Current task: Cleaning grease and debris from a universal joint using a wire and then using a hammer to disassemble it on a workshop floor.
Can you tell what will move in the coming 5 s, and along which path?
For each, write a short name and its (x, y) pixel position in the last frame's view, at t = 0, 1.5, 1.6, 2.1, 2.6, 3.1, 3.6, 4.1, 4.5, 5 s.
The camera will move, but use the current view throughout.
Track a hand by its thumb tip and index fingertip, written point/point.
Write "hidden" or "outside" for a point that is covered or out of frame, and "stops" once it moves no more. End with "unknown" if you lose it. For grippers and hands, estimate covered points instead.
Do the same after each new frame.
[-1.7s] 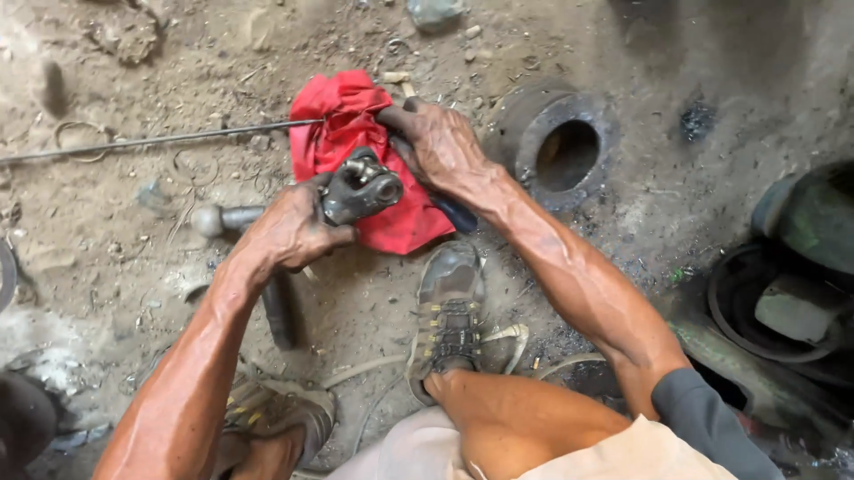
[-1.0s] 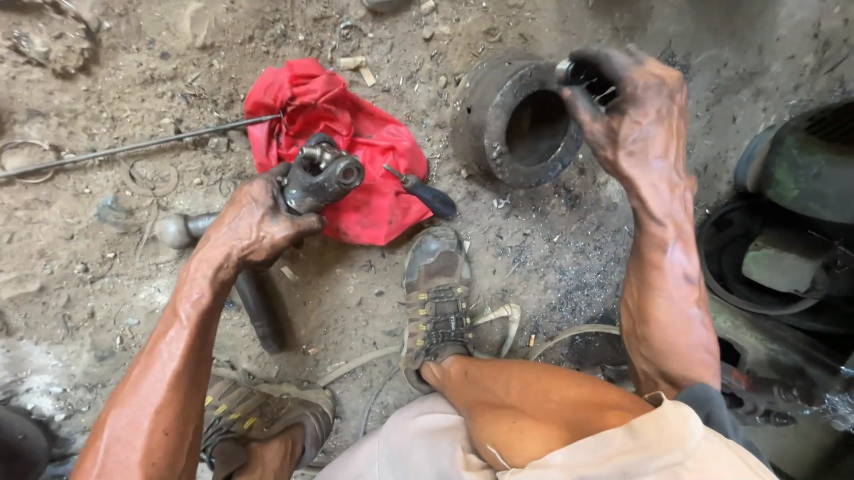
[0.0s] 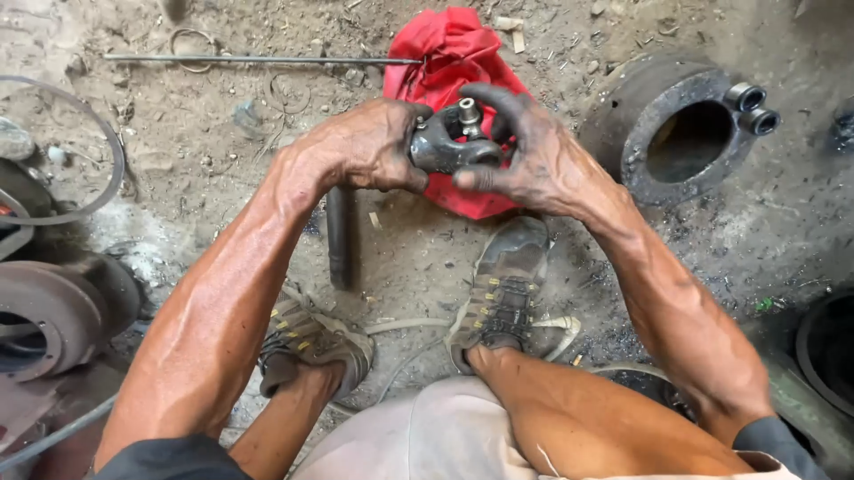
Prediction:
universal joint yoke: (451, 143) (397, 104) (396, 106) (418, 106) (426, 115) (405, 111) (403, 111) (408, 110) (417, 116) (420, 110)
ball-peen hammer: (340, 220) (330, 213) (317, 214) (364, 159) (363, 133) (322, 141) (323, 165) (389, 163) (332, 167) (392, 164)
left hand: (420, 188)/(426, 154) (322, 193)/(316, 179) (301, 199)/(309, 192) (405, 183)/(356, 137) (381, 165)/(360, 132) (347, 175)/(314, 127) (363, 178)/(335, 153) (405, 193)/(391, 169) (368, 185)/(352, 162) (412, 192)/(392, 170)
right hand: (456, 184)/(459, 92) (454, 69)/(425, 111) (453, 71)/(420, 110) (461, 69)/(443, 127) (459, 78)/(445, 134) (444, 85)/(442, 114) (445, 83)/(436, 119) (449, 97)/(446, 124) (459, 88)/(437, 114) (445, 110)/(453, 115)

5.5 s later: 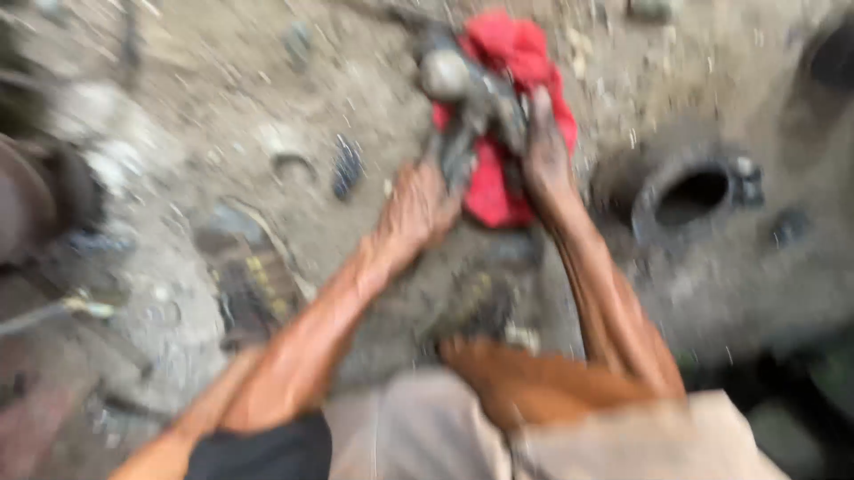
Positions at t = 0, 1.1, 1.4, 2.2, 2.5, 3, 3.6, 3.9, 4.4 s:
universal joint yoke: (491, 99) (502, 132) (501, 135) (493, 110) (496, 121) (488, 112) (479, 107) (480, 104) (481, 93)
ball-peen hammer: (462, 123) (465, 149) (473, 162) (436, 88) (465, 147) (373, 141) stops
left hand: (446, 182)/(472, 163) (473, 185)/(445, 140) (477, 204)/(444, 158) (456, 139)/(422, 101) (470, 190)/(442, 144) (505, 185)/(470, 110) (496, 157)/(482, 118) (480, 145)/(469, 107) (464, 119)/(451, 83)
right hand: (540, 106)/(536, 89) (541, 127)/(522, 116) (537, 134)/(508, 148) (549, 106)/(508, 108) (545, 129)/(539, 115) (568, 133)/(497, 151) (528, 151)/(498, 124) (514, 180)/(506, 115) (490, 178)/(513, 101)

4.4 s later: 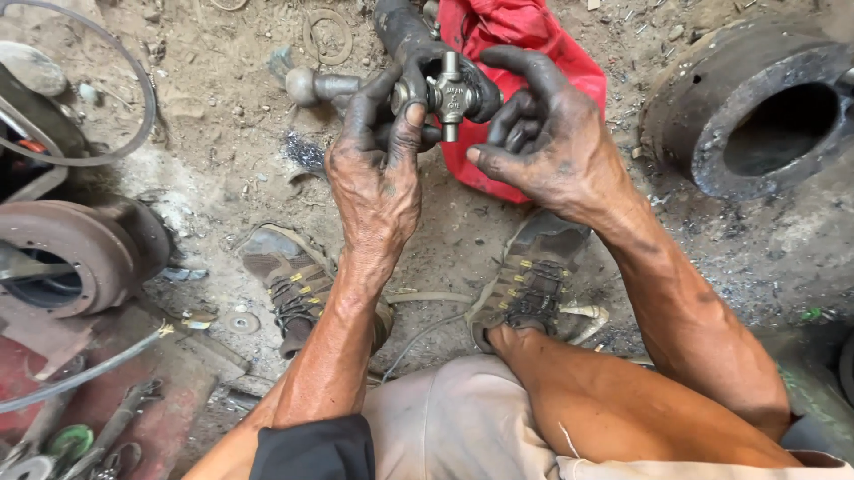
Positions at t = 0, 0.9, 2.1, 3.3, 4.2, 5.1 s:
universal joint yoke: (432, 69) (439, 45) hidden (501, 79) (495, 69) (485, 63)
ball-peen hammer: (334, 96) (334, 96) (334, 96) (334, 96) (400, 122) (426, 133)
dark-handled screwdriver: hidden hidden (589, 174) (623, 167) stops
left hand: (416, 106)/(399, 66) (392, 30)/(384, 9) unknown
right hand: (475, 157)/(484, 61) (420, 111)/(450, 7) (568, 128)/(607, 49) (627, 171)/(630, 173) (541, 100)/(548, 55) (528, 59)/(535, 47)

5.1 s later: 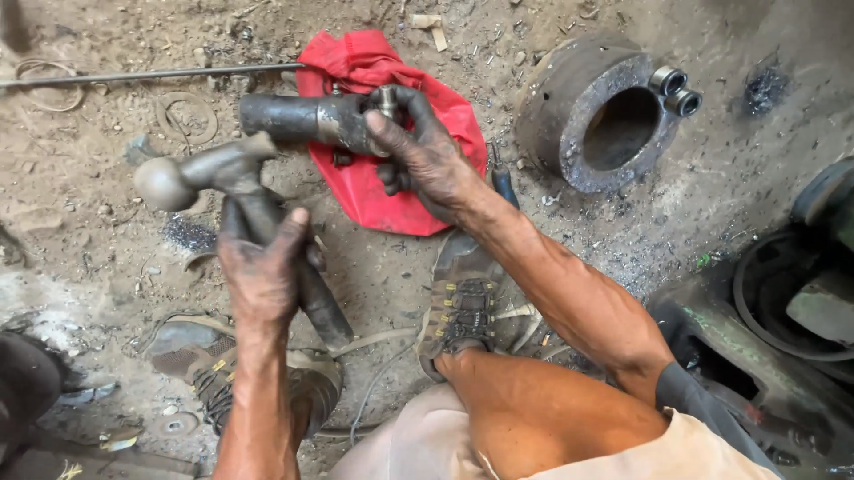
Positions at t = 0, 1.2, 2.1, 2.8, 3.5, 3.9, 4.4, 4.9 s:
universal joint yoke: (331, 121) (313, 115) (339, 126) (340, 116) (334, 107) (337, 122) (337, 102) (345, 154)
ball-peen hammer: (260, 220) (321, 196) (262, 193) (272, 169) (276, 160) (262, 171) (299, 159) (320, 201)
left hand: (307, 206)/(279, 202) (336, 212)/(304, 172) (302, 199)/(275, 151) (304, 188)/(263, 141) (310, 187)/(307, 168) (299, 164)/(277, 147) (322, 165)/(292, 156) (346, 186)/(316, 169)
right hand: (366, 113)/(379, 95) (382, 98)/(381, 122) (383, 97)/(377, 111) (388, 92)/(381, 107) (388, 91)/(381, 109) (386, 92)/(380, 114) (395, 77)/(383, 99) (384, 93)/(372, 110)

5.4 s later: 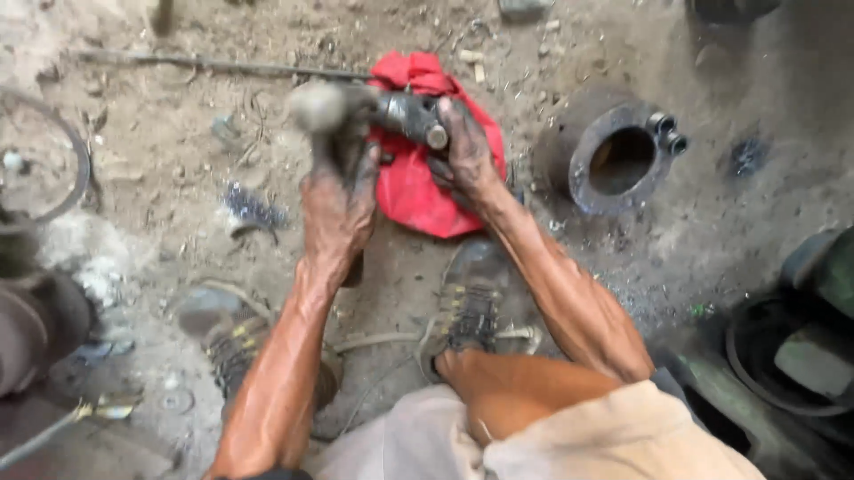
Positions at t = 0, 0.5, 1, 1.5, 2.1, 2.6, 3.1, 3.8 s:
universal joint yoke: (398, 113) (398, 102) (409, 119) (414, 104) (393, 110) (391, 114) (393, 118) (397, 111)
ball-peen hammer: (342, 139) (361, 142) (387, 146) (377, 130) (338, 139) (295, 159) (269, 171) (269, 171)
left hand: (376, 146)/(348, 128) (389, 150)/(363, 142) (399, 161)/(367, 130) (391, 150)/(365, 130) (374, 144)/(359, 132) (310, 161)/(285, 149) (438, 163)/(422, 139) (417, 158)/(408, 146)
right hand: (446, 97)/(435, 118) (451, 97)/(442, 121) (449, 100)/(440, 127) (447, 97)/(433, 117) (443, 95)/(432, 127) (453, 109)/(431, 139) (451, 151)/(429, 116) (428, 172)/(437, 125)

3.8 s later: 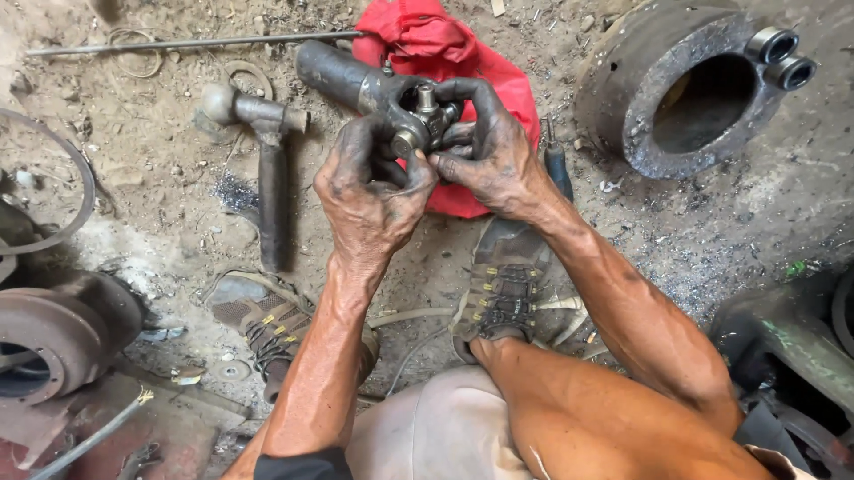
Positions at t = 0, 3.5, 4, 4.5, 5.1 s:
universal joint yoke: (378, 96) (404, 129) stops
left hand: (411, 154)/(395, 141) outside outside outside (408, 7)/outside

